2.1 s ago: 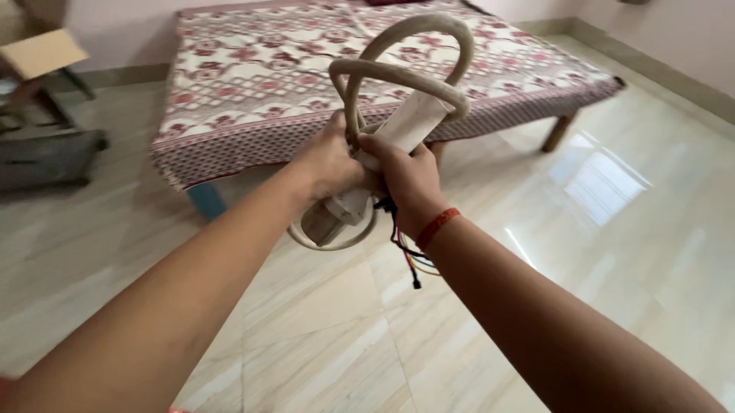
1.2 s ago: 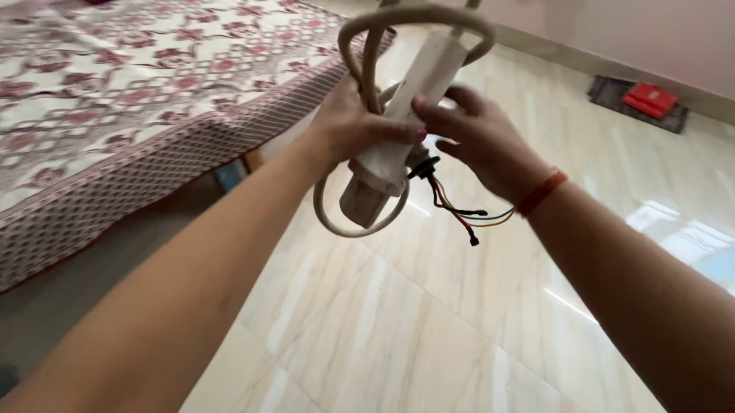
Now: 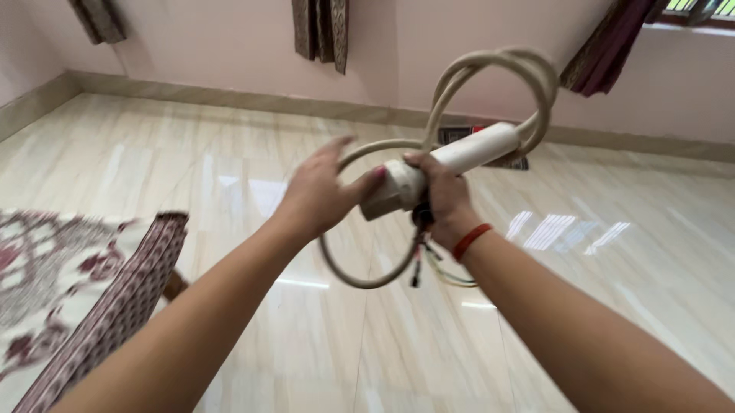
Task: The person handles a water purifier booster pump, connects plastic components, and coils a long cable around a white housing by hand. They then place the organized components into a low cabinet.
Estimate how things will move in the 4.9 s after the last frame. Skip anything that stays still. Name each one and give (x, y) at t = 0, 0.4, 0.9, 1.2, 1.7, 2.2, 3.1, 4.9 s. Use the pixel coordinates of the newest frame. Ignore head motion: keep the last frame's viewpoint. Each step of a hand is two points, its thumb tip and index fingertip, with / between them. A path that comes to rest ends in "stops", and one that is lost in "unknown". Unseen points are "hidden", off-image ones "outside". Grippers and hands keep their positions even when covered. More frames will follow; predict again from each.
white plastic housing with beige cable and colored wires: (448, 161) (424, 51) (440, 2) outside (444, 6) (469, 9) (473, 20) outside
left hand: (384, 175)/(350, 141) (393, 65)/(378, 54) (422, 31)/(421, 2) (421, 17)/outside (429, 15)/outside (464, 17)/outside (463, 37)/(480, 13) outside
right hand: (411, 158)/(413, 173) (396, 44)/(397, 61) (424, 3)/(428, 30) (418, 20)/(424, 28) (445, 21)/(448, 17) (446, 10)/(456, 14) (448, 18)/(481, 23) outside

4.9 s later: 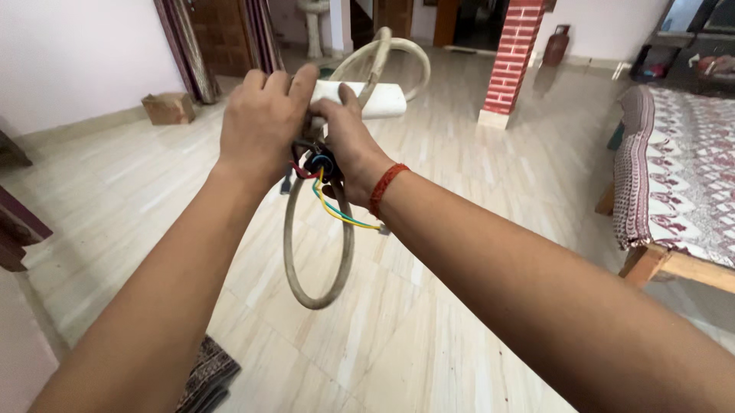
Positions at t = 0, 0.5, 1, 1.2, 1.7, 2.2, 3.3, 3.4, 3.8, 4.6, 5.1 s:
white plastic housing with beige cable and colored wires: (345, 99) (352, 142) (358, 142) (362, 144) (351, 143) (341, 143) (298, 175) (296, 181) (280, 217) (296, 225) (281, 221)
right hand: (313, 111)/(336, 90) (356, 93)/(326, 139) (364, 98)/(368, 104) (367, 101)/(369, 110) (356, 109)/(339, 119) (337, 134)/(362, 118) (314, 242)/(315, 172) (317, 237)/(325, 185) (330, 245)/(354, 207) (271, 317)/(298, 304) (319, 312)/(321, 301)

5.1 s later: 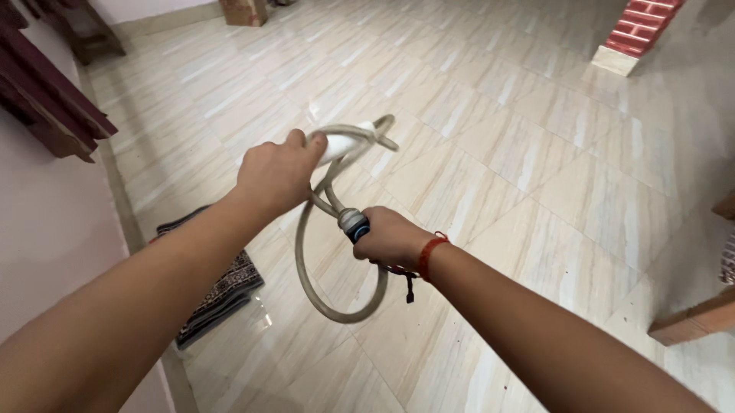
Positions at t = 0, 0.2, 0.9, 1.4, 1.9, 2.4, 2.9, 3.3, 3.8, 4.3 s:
white plastic housing with beige cable and colored wires: (333, 147) (337, 156) (343, 172) (467, 154) (630, 98) (727, 45) (678, 35) (722, 35) outside outside
left hand: (310, 184)/(318, 140) (301, 189)/(320, 151) (296, 203)/(326, 158) (407, 179)/(447, 137) (623, 84)/(627, 85) (657, 85)/(697, 38) (635, 63)/(655, 29) (682, 62)/(698, 29) (728, 33)/(718, 9) outside
right hand: (360, 253)/(363, 241) (396, 225)/(388, 215) (394, 121)/(395, 116) (470, 79)/(492, 51) (611, 85)/(589, 91) (631, 71)/(619, 75) (619, 92)/(619, 95) (676, 56)/(662, 70) outside/(734, 30) outside

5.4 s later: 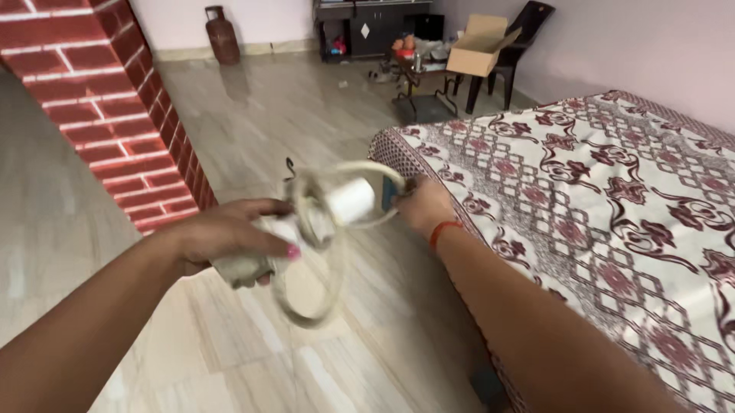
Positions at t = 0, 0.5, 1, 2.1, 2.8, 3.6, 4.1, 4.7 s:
white plastic housing with beige cable and colored wires: (308, 224) (298, 122) (287, 117) (259, 126) (297, 44) (247, 99) (247, 141) (301, 117)
left hand: (291, 248)/(297, 215) (256, 118)/(294, 116) (242, 135)/(278, 80) (212, 148)/(232, 103) (266, 106)/(250, 3) (227, 138)/(236, 75) (216, 169)/(250, 118) (271, 146)/(268, 91)
right hand: (396, 194)/(400, 191) (322, 148)/(340, 129) (376, 74)/(346, 78) (304, 87)/(306, 68) (292, 91)/(278, 117) (288, 174)/(294, 171) (305, 142)/(292, 131) (317, 35)/(305, 57)

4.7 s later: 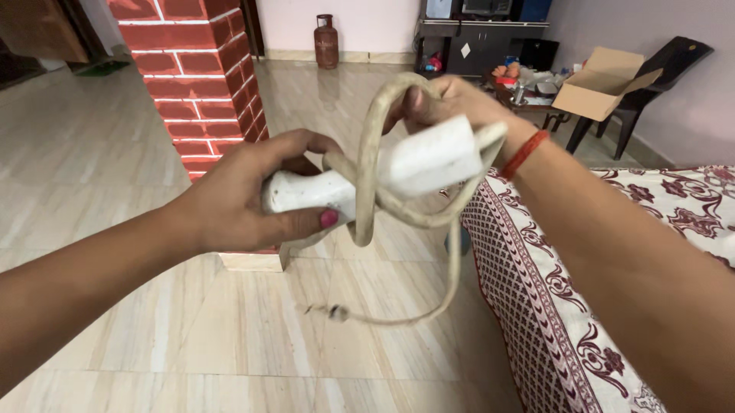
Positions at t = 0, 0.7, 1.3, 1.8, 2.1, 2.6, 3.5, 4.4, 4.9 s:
white plastic housing with beige cable and colored wires: (370, 181) (286, 115) (308, 213) (346, 225) (355, 194) (347, 96) (375, 97) (388, 76) (391, 80)
left hand: (325, 220)/(336, 154) (273, 153)/(245, 106) (304, 228)/(319, 182) (303, 242)/(320, 193) (318, 217)/(322, 160) (337, 119)/(317, 96) (362, 105)/(365, 85) (372, 86)/(377, 67) (376, 79)/(379, 60)
right hand: (408, 88)/(390, 109) (306, 223)/(315, 247) (328, 229)/(332, 218) (348, 204)/(378, 180) (361, 144)/(366, 164) (361, 140)/(353, 160) (395, 115)/(397, 115) (390, 60)/(400, 47) (402, 77)/(401, 88)

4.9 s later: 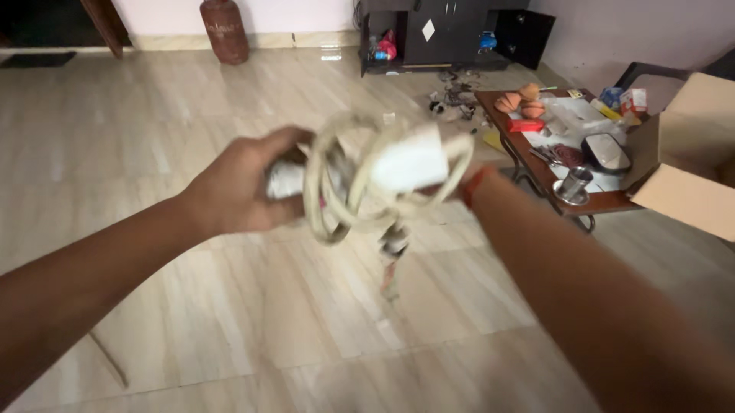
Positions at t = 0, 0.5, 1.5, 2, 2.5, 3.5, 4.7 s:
white plastic housing with beige cable and colored wires: (358, 172) (389, 46) (463, 127) (538, 116) (555, 114) (563, 98) (541, 85)
left hand: (322, 203)/(325, 141) (393, 61)/(359, 46) (451, 155)/(460, 129) (487, 161)/(506, 112) (527, 153)/(519, 134) (509, 106)/(540, 74) (501, 131)/(497, 81)
right hand: (382, 146)/(380, 165) (394, 187)/(393, 192) (518, 114)/(452, 131) (527, 113)/(508, 129) (548, 117)/(521, 137) (577, 81)/(517, 109) (530, 72)/(511, 105)

